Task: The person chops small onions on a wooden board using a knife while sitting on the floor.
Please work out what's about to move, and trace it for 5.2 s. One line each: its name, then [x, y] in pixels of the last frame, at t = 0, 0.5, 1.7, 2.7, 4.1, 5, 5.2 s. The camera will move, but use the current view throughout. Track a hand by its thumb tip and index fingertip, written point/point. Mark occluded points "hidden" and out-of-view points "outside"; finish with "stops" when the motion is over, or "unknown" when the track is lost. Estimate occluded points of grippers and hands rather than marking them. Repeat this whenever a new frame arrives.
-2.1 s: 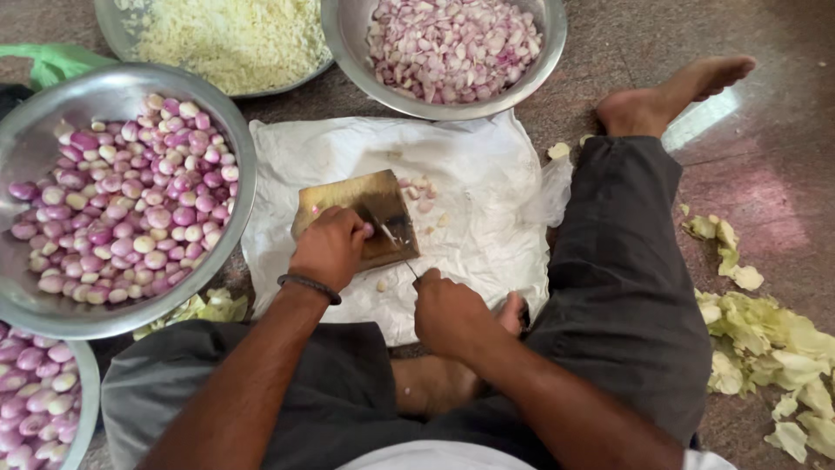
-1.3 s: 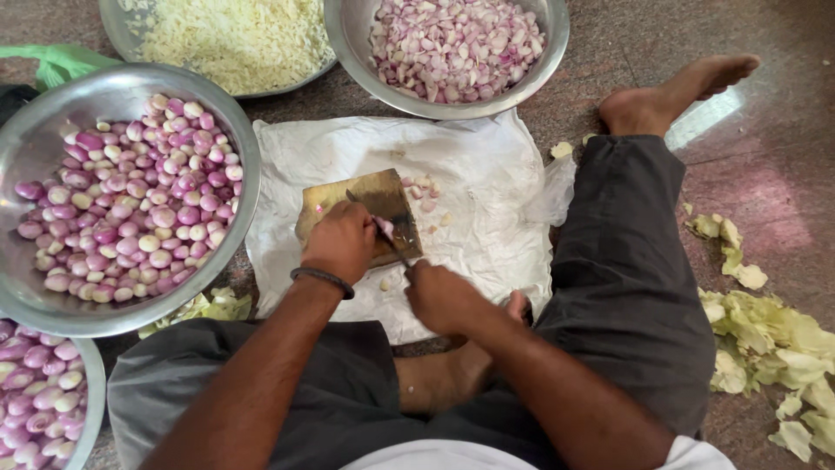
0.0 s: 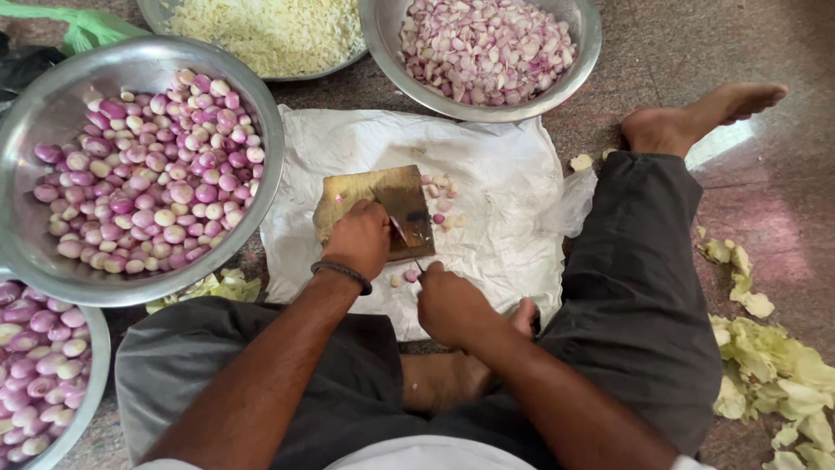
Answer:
kitchen knife with dark handle: [416, 261] [421, 259] [403, 264] [418, 259] [435, 254] [426, 242] [427, 241]
left hand: [386, 228]/[382, 225] [374, 215]/[372, 196] [373, 230]/[369, 231] [380, 228]/[383, 230] [128, 168]/[152, 164] [256, 172]/[232, 133] [258, 167]/[237, 127]
right hand: [420, 294]/[435, 282] [420, 287]/[435, 285] [414, 304]/[426, 293] [426, 296]/[438, 288] [443, 293]/[456, 290] [437, 283]/[453, 284] [440, 283]/[454, 280]

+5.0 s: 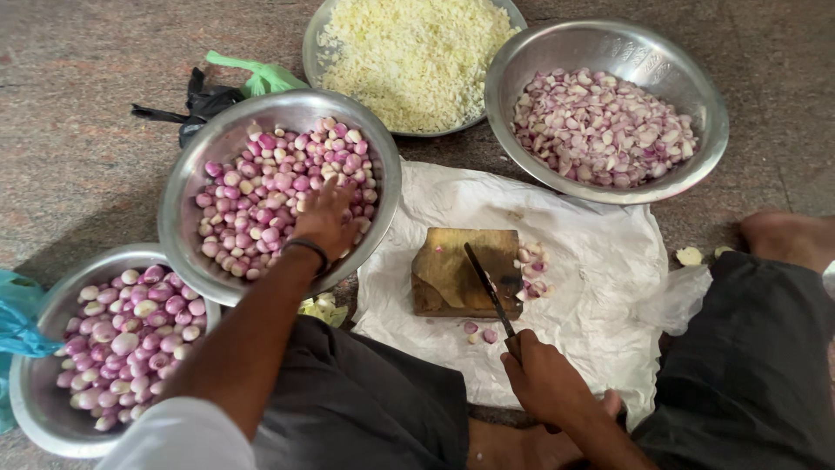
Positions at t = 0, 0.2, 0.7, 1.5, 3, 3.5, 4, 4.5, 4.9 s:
handful of small peeled onions: hidden hidden hidden [302, 219] [473, 292] stops
left hand: [356, 217]/[344, 181] [359, 213]/[349, 176] [300, 185]/[293, 185] [316, 234]/[310, 225] [476, 287]/[463, 280] [473, 294]/[466, 285] [479, 290]/[465, 280] [469, 287]/[463, 280] [470, 286]/[464, 283]
right hand: [506, 355]/[523, 359] [510, 356]/[524, 355] [509, 358]/[526, 356] [506, 356]/[522, 353] [502, 362]/[517, 354] [500, 358]/[516, 348] [507, 358]/[525, 351] [497, 362]/[514, 353] [499, 347]/[511, 335]

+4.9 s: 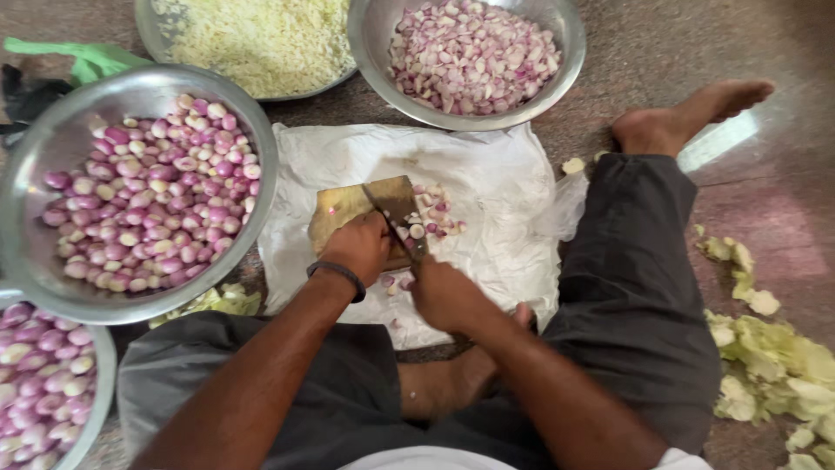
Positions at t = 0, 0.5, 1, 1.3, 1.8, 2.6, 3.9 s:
kitchen knife with dark handle: [404, 248] [430, 225] [421, 231] [422, 239] [421, 245] [441, 230] [422, 251]
handful of small peeled onions: [390, 236] [382, 228] [398, 214] [402, 219] [402, 221] [407, 218] [396, 216]
left hand: [383, 232]/[378, 231] [388, 236]/[385, 218] [400, 221]/[398, 216] [399, 226]/[395, 223] [396, 219]/[396, 214] [413, 236]/[407, 208] [391, 216]/[385, 217]
right hand: [420, 282]/[430, 269] [431, 270]/[445, 263] [428, 278]/[439, 263] [426, 286]/[443, 267] [429, 283]/[441, 271] [440, 265]/[454, 266] [425, 287]/[438, 277]

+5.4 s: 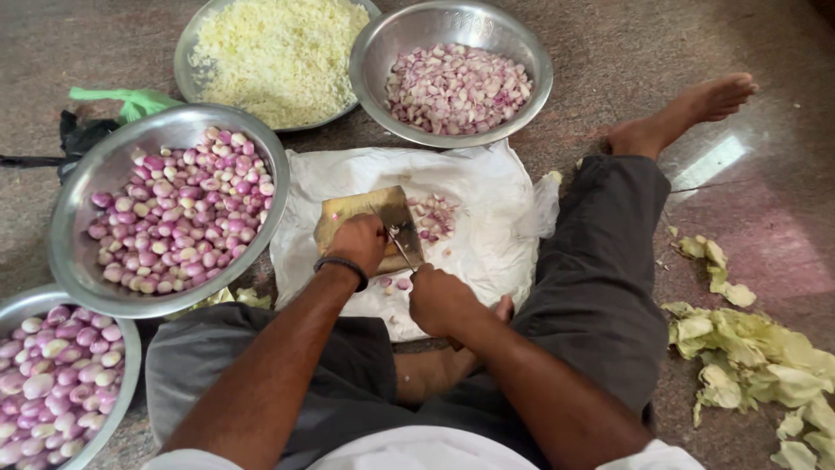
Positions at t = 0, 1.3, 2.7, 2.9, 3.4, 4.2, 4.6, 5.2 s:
right hand: [417, 293]/[424, 284] [416, 290]/[423, 278] [420, 289]/[426, 281] [417, 281]/[425, 273] [397, 277]/[407, 281] [409, 284]/[421, 276] [413, 291]/[422, 288] [410, 290]/[419, 289]

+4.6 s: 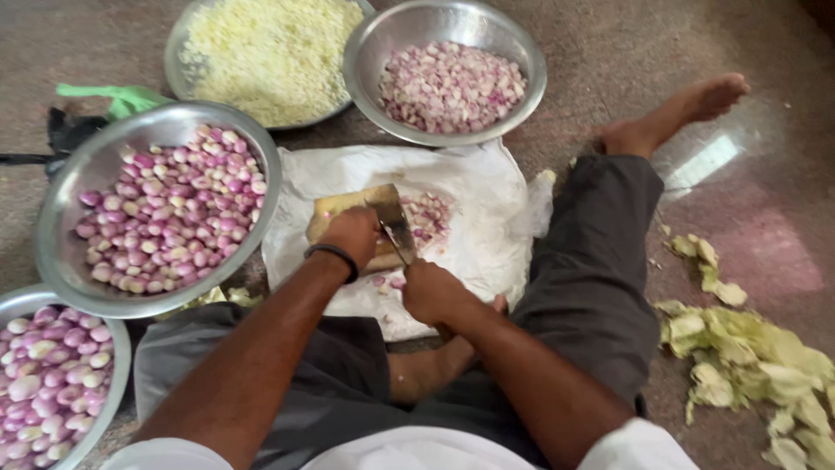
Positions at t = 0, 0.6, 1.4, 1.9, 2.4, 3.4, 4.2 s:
kitchen knife with dark handle: [401, 253] [401, 255] [414, 260] [405, 254] [398, 251] [426, 242] [425, 254]
handful of small peeled onions: hidden hidden hidden hidden hidden [182, 250] [305, 221]
left hand: [381, 235]/[375, 229] [376, 230]/[373, 228] [382, 234]/[368, 224] [374, 225]/[372, 224] [369, 228]/[366, 229] [222, 258]/[211, 246] [320, 217]/[317, 207]
right hand: [411, 288]/[420, 285] [408, 287]/[417, 286] [422, 286]/[432, 279] [420, 292]/[427, 284] [412, 285]/[422, 280] [424, 275]/[435, 279] [424, 279]/[438, 290]

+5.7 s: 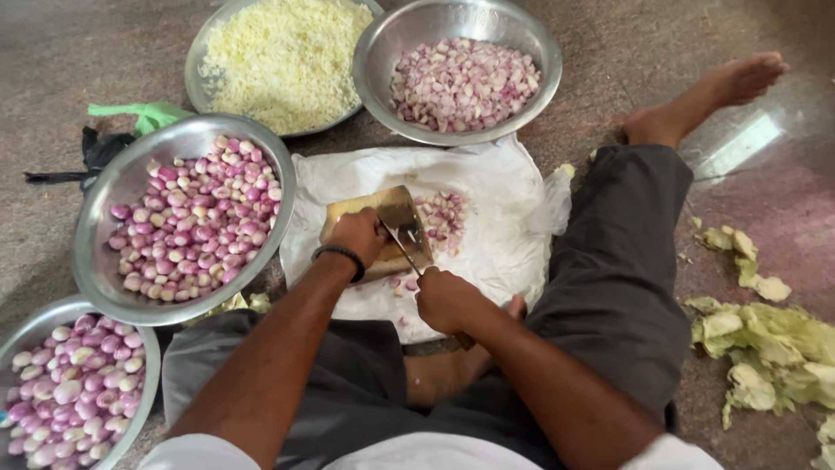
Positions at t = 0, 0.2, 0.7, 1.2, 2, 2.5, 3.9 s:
handful of small peeled onions: [380, 230] [387, 233] [383, 229] [385, 231] [353, 225] [372, 243] [378, 237]
left hand: [381, 230]/[374, 228] [383, 231]/[377, 231] [385, 229]/[380, 227] [387, 231]/[381, 230] [354, 223]/[354, 213] [376, 248]/[367, 221] [375, 235]/[371, 234]

